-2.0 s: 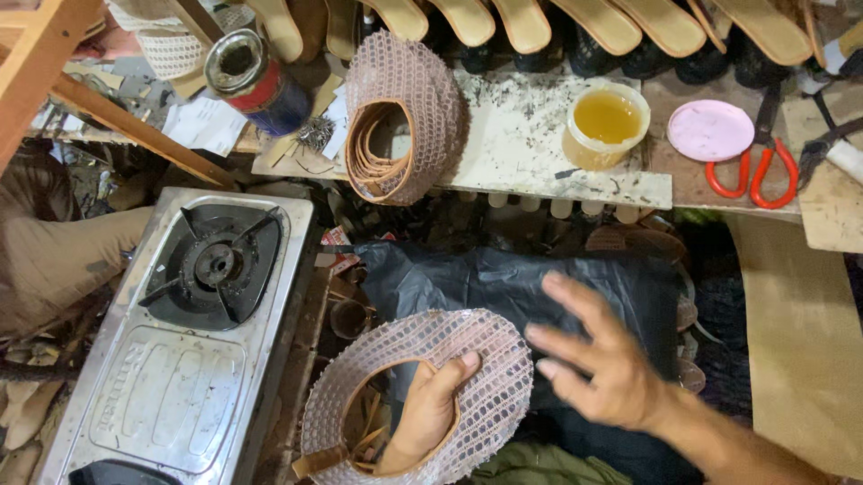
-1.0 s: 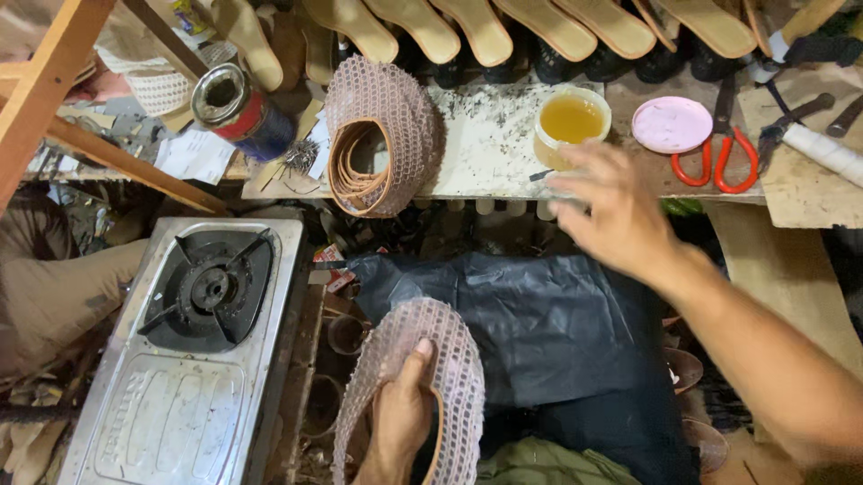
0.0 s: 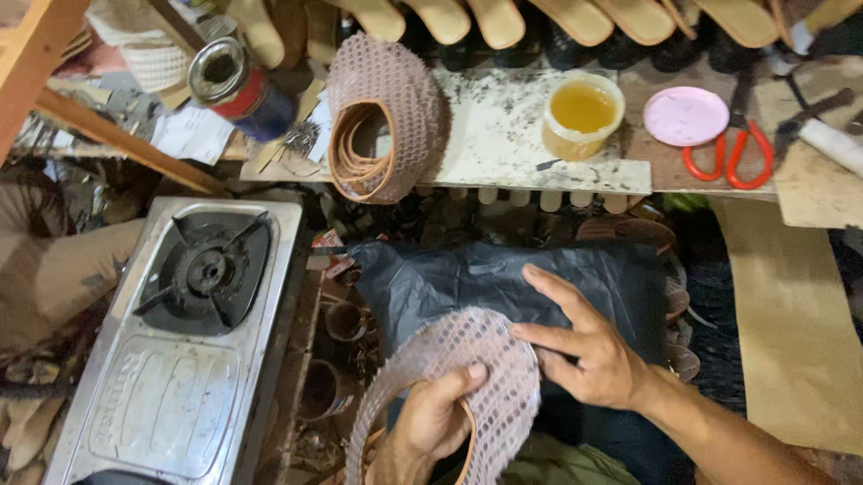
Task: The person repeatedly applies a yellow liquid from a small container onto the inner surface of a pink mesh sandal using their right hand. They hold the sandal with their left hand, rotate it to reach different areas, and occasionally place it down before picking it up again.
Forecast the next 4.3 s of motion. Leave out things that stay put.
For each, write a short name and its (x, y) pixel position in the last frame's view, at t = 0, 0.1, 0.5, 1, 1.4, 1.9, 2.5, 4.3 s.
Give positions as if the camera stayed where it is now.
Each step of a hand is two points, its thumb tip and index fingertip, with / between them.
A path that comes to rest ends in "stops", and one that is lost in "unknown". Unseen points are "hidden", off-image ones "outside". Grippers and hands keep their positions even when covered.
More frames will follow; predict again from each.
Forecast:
pink mesh sandal upper: (456, 391) (468, 402) (457, 396) (449, 387) (454, 392) (391, 370) (437, 335) hidden
left hand: (476, 371)/(495, 336) (489, 387)/(509, 346) (472, 370)/(485, 335) (465, 357)/(475, 323) (475, 363)/(489, 328) (379, 321)/(398, 305) (415, 338)/(403, 305) (434, 335)/(427, 311)
right hand: (539, 357)/(513, 334) (544, 351)/(514, 337) (554, 361)/(529, 351) (545, 366)/(523, 360) (548, 352)/(530, 347) (508, 451)/(524, 357) (532, 467)/(572, 371) (579, 277)/(600, 260)

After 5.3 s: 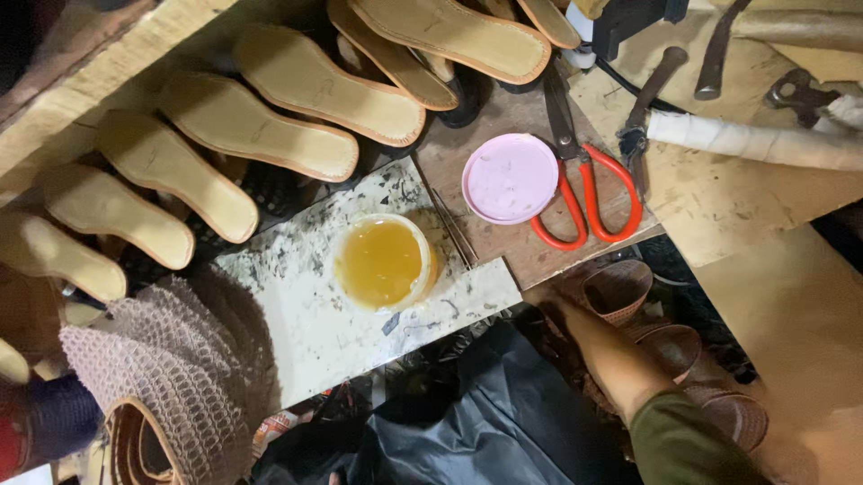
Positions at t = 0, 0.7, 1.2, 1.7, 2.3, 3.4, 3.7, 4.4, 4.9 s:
pink mesh sandal upper: (162, 384) (162, 384) (162, 384) (162, 384) (162, 384) outside outside outside outside
right hand: (513, 291)/(514, 273) (518, 291)/(520, 274) (517, 301)/(518, 286) (520, 308)/(518, 295) (562, 313)/(565, 287) (565, 414)/(548, 359) outside/(436, 445) (385, 256)/(370, 191) (441, 420)/(418, 400)

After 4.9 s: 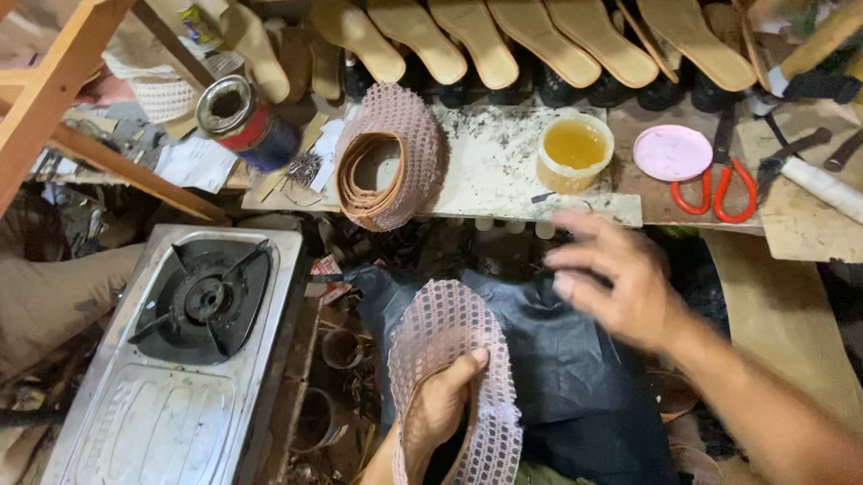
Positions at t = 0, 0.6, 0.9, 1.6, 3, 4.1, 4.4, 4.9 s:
pink mesh sandal upper: (454, 380) (474, 402) (467, 399) (455, 387) (472, 391) (442, 382) (450, 404) (440, 391)
left hand: (478, 351)/(490, 340) (507, 389)/(517, 364) (493, 373)/(505, 352) (485, 363)/(492, 356) (506, 371)/(521, 375) (481, 349)/(498, 359) (486, 373)/(476, 386) (448, 374)/(448, 360)
right hand: (566, 288)/(557, 269) (542, 385)/(523, 354) (553, 381)/(526, 367) (526, 382)/(513, 328) (551, 380)/(527, 351) (529, 406)/(526, 344) (531, 380)/(526, 316) (562, 194)/(580, 157)

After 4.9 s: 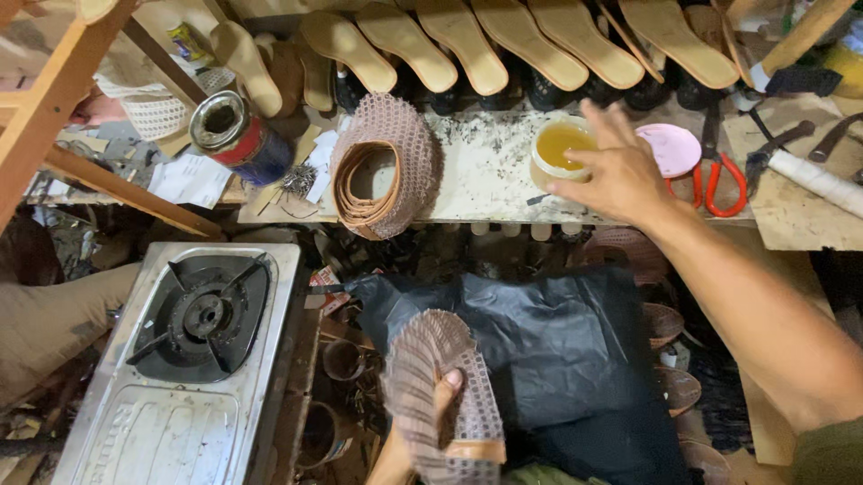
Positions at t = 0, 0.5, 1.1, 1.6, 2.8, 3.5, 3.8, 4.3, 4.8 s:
pink mesh sandal upper: (442, 396) (467, 370) (496, 384) (462, 381) (409, 413) (485, 411) (486, 411) (452, 404) (413, 402)
left hand: (449, 378)/(449, 364) (469, 352)/(482, 346) (498, 380)/(514, 373) (481, 359)/(501, 340) (437, 378)/(442, 365) (486, 365)/(494, 351) (482, 368)/(496, 360) (466, 362)/(450, 300) (427, 363)/(433, 355)
right hand: (554, 194)/(570, 157) (537, 385)/(514, 346) (558, 381)/(524, 363) (555, 396)/(528, 402) (557, 182)/(565, 146) (541, 388)/(512, 374) (543, 391)/(517, 383) (539, 390)/(507, 389) (555, 193)/(562, 159)

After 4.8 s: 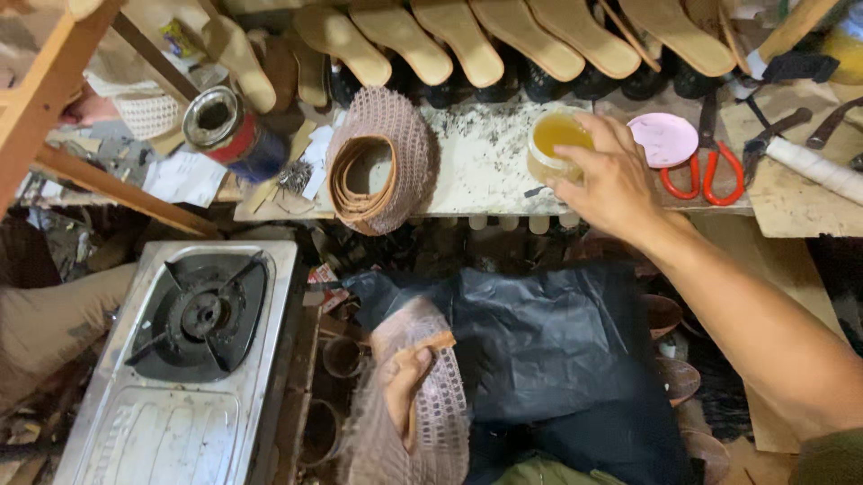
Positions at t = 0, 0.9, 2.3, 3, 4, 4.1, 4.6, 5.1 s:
pink mesh sandal upper: (411, 396) (469, 401) (415, 400) (464, 380) (464, 394) (462, 392) (430, 385) (448, 382)
left hand: (425, 357)/(431, 349) (473, 348)/(487, 337) (402, 325)/(416, 319) (457, 307)/(476, 294) (473, 326)/(501, 324) (487, 339)/(510, 337) (455, 353)/(470, 342) (476, 343)/(497, 333)
right hand: (551, 185)/(557, 150) (531, 377)/(500, 358) (548, 174)/(557, 136) (530, 369)/(507, 338) (523, 355)/(515, 284) (518, 350)/(503, 295) (550, 177)/(563, 144) (530, 364)/(504, 341)

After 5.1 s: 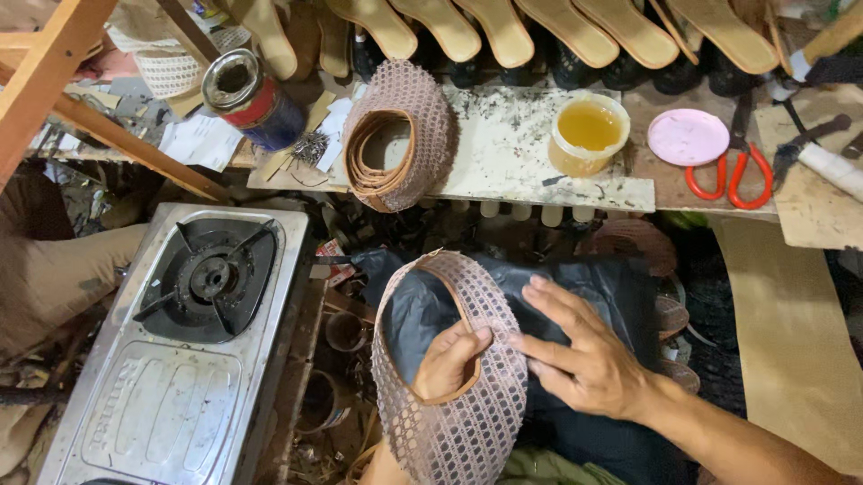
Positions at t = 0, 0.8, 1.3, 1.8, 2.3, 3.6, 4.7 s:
pink mesh sandal upper: (449, 369) (451, 383) (437, 370) (440, 375) (433, 373) (432, 375) (435, 385)
left hand: (481, 333)/(502, 324) (487, 343)/(502, 344) (470, 322)/(490, 313) (473, 341)/(491, 345) (463, 343)/(483, 346) (462, 330)/(483, 328) (482, 374)/(506, 355)
right hand: (534, 359)/(510, 333) (563, 353)/(535, 340) (547, 355)/(527, 348) (550, 258)/(549, 230) (587, 190)/(595, 186) (562, 361)/(541, 353) (590, 291)/(579, 284)

